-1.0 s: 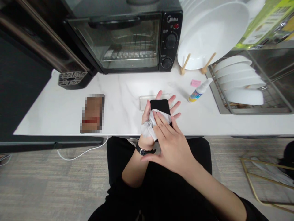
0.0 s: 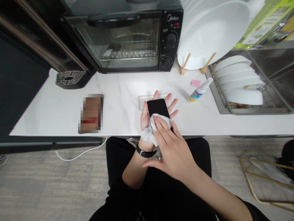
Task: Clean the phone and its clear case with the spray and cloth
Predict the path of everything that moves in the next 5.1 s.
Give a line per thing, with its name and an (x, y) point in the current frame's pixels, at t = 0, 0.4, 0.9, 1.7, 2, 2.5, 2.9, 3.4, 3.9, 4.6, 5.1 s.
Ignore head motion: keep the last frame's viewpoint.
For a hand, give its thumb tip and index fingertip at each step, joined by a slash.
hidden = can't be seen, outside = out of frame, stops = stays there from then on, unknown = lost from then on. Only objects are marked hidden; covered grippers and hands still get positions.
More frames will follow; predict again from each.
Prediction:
light gray cleaning cloth: (153, 129) (163, 123) (152, 126) (154, 115) (155, 134) (160, 110) (160, 135) (152, 120) (163, 119) (163, 116) (158, 140)
right hand: (139, 163)/(150, 128) (150, 143)/(161, 116) (139, 154)/(148, 124) (139, 139)/(149, 112) (143, 164)/(153, 131) (144, 132)/(157, 110) (148, 162)/(158, 132) (138, 147)/(148, 118) (151, 140)/(162, 118) (150, 136)/(161, 113) (148, 169)/(157, 135)

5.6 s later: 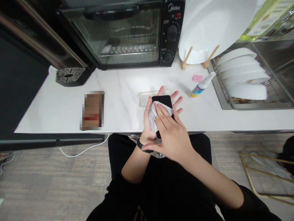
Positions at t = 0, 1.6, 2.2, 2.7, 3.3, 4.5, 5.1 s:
light gray cleaning cloth: (157, 115) (157, 111) (164, 110) (161, 136) (154, 121) (163, 123) (160, 133)
right hand: (142, 143)/(151, 114) (140, 140)/(152, 110) (151, 132)/(164, 107) (149, 166)/(159, 133) (140, 149)/(151, 117) (151, 148)/(163, 120) (149, 163)/(158, 129)

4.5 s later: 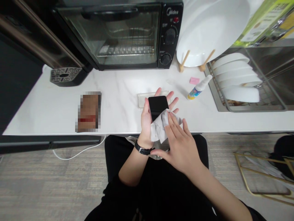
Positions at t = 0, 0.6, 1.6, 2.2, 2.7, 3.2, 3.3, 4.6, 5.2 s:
pink smartphone with black screen: (159, 113) (160, 113) (161, 116) (162, 115) (161, 116) (160, 116) (156, 112) (157, 112) (178, 117)
light gray cleaning cloth: (161, 125) (159, 136) (165, 120) (161, 138) (156, 117) (157, 115) (158, 129) (188, 113) (188, 113)
clear phone case: (152, 99) (152, 99) (152, 99) (152, 99) (152, 99) (152, 99) (152, 99) (152, 99) (149, 104)
left hand: (148, 97)/(160, 88) (146, 97)/(159, 88) (152, 97)/(166, 88) (149, 96)/(164, 87) (151, 96)/(165, 86) (145, 102)/(159, 89) (141, 98)/(153, 85) (139, 88)/(162, 86) (148, 96)/(149, 97)
right hand: (149, 151)/(161, 123) (147, 166)/(156, 131) (151, 145)/(163, 117) (151, 171)/(160, 135) (141, 147)/(154, 112) (142, 137)/(155, 108) (143, 151)/(156, 120) (145, 137)/(155, 107) (190, 129)/(165, 124)

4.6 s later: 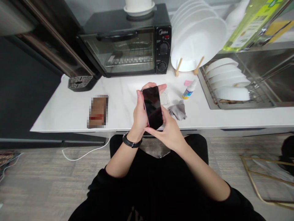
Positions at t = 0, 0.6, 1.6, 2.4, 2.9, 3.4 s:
pink smartphone with black screen: (153, 108) (171, 112) (155, 112) (156, 107) (154, 101) (153, 100)
clear phone case: (161, 99) (149, 104) (144, 96) (155, 107) (153, 101) (154, 101)
left hand: (138, 88)/(156, 86) (148, 97)/(148, 98) (152, 111)/(146, 96) (154, 104)/(153, 104) (150, 100)/(148, 94) (156, 117)/(148, 93)
right hand: (144, 129)/(153, 105) (180, 121)/(161, 119) (154, 125)/(163, 106) (151, 118)/(160, 103) (160, 116)/(156, 107) (160, 114)/(159, 108)

